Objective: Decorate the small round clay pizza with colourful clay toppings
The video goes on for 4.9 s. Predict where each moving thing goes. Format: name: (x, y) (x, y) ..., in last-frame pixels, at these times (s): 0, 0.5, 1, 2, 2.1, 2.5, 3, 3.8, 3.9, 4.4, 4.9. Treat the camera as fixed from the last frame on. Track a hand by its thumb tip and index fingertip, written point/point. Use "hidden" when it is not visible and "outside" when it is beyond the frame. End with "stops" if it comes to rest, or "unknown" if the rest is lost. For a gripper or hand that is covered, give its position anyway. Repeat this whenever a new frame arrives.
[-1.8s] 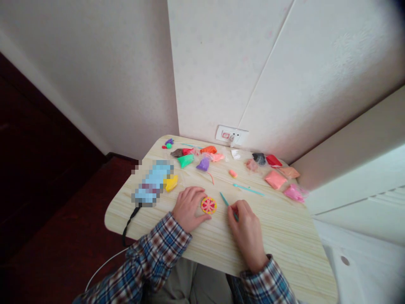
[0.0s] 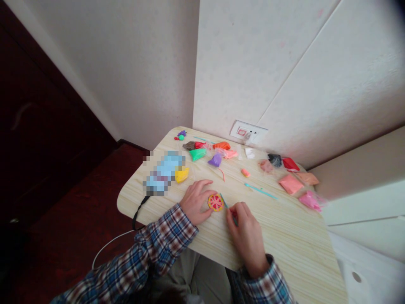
teal plastic clay knife: (227, 206) (227, 205) (245, 204) (224, 209) (231, 204) (232, 206) (240, 203) (228, 205) (227, 205) (236, 203) (234, 203)
right hand: (236, 208)/(236, 214) (236, 206)/(236, 212) (247, 205)/(248, 211) (229, 209)/(228, 215) (228, 209)/(228, 215) (237, 207)/(237, 213) (242, 205)/(242, 211) (231, 207)/(231, 213) (230, 207)/(229, 213) (237, 206)/(238, 211) (238, 205)/(238, 211)

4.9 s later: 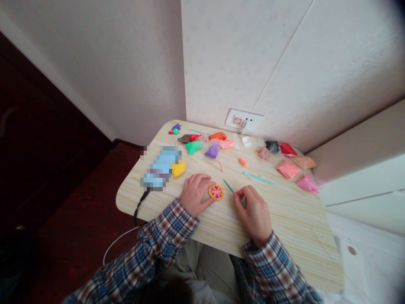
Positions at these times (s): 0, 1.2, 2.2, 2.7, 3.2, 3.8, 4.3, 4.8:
small round yellow clay pizza: (216, 192) (215, 189) (214, 192) (223, 197) stops
teal plastic clay knife: (233, 193) (233, 191) (238, 190) (242, 194) (238, 198) (230, 202) (238, 195) (236, 200)
left hand: (216, 199)/(216, 184) (217, 198)/(214, 177) (215, 199)/(215, 185) (217, 205)/(228, 190) (224, 206)/(223, 190) (219, 204)/(218, 190) (217, 202)/(222, 187) (223, 206)/(221, 191)
right hand: (237, 195)/(238, 200) (234, 194)/(235, 199) (240, 193)/(241, 197) (243, 197)/(244, 202) (238, 203)/(237, 209) (236, 201)/(235, 208) (243, 198)/(244, 204) (237, 203)/(237, 209)

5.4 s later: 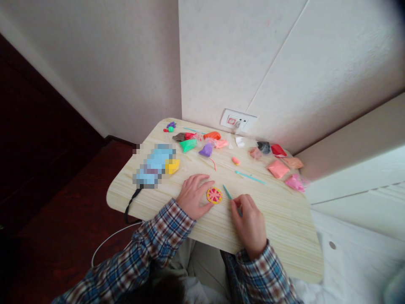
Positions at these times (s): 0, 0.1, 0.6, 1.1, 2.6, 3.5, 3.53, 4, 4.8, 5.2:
right hand: (236, 201)/(236, 207) (235, 202)/(236, 208) (233, 204)/(233, 210) (232, 204)/(233, 210) (234, 200)/(235, 206) (228, 202)/(229, 208) (230, 201)/(231, 207) (235, 202)/(236, 207) (230, 206)/(230, 213) (228, 205)/(229, 212)

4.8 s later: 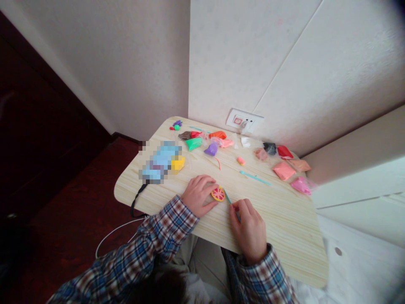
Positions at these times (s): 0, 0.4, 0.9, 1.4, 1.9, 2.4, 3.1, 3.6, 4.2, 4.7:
teal plastic clay knife: (230, 203) (229, 203) (233, 199) (238, 199) (235, 199) (235, 202) (234, 202) (235, 201) (239, 201) (239, 201)
right hand: (234, 205)/(234, 212) (232, 203)/(232, 210) (236, 203)/(236, 209) (240, 203)/(239, 204) (239, 205)/(234, 197) (238, 209)/(233, 199) (237, 210)/(232, 200) (238, 210)/(233, 201) (242, 208)/(238, 200) (242, 208)/(238, 200)

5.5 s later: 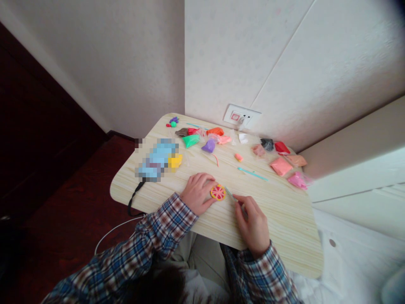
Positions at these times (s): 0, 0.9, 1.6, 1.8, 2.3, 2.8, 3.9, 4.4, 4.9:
teal plastic clay knife: (234, 198) (228, 196) (229, 197) (226, 196) (225, 195) (225, 194) (227, 196) (236, 194) (232, 202)
right hand: (237, 205)/(232, 199) (230, 202)/(226, 198) (231, 201)/(228, 197) (229, 201)/(226, 197) (225, 200)/(224, 195) (225, 198)/(225, 195) (228, 201)/(225, 196) (237, 198)/(235, 193) (232, 207)/(230, 203)

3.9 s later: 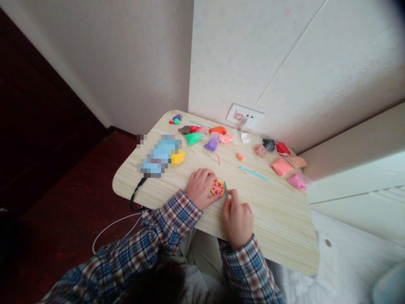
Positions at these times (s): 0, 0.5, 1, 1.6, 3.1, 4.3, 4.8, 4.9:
teal plastic clay knife: (227, 194) (237, 192) (232, 200) (229, 201) (230, 194) (232, 201) (234, 198) (234, 198)
left hand: (223, 196)/(217, 183) (220, 202)/(225, 181) (225, 202)/(219, 186) (225, 202)/(219, 186) (223, 198)/(219, 183) (221, 197)/(223, 184) stops
right hand: (228, 199)/(226, 194) (238, 196)/(235, 191) (233, 204)/(230, 200) (230, 206)/(229, 203) (232, 198)/(230, 193) (234, 205)/(231, 201) (236, 202)/(233, 199) (237, 202)/(234, 197)

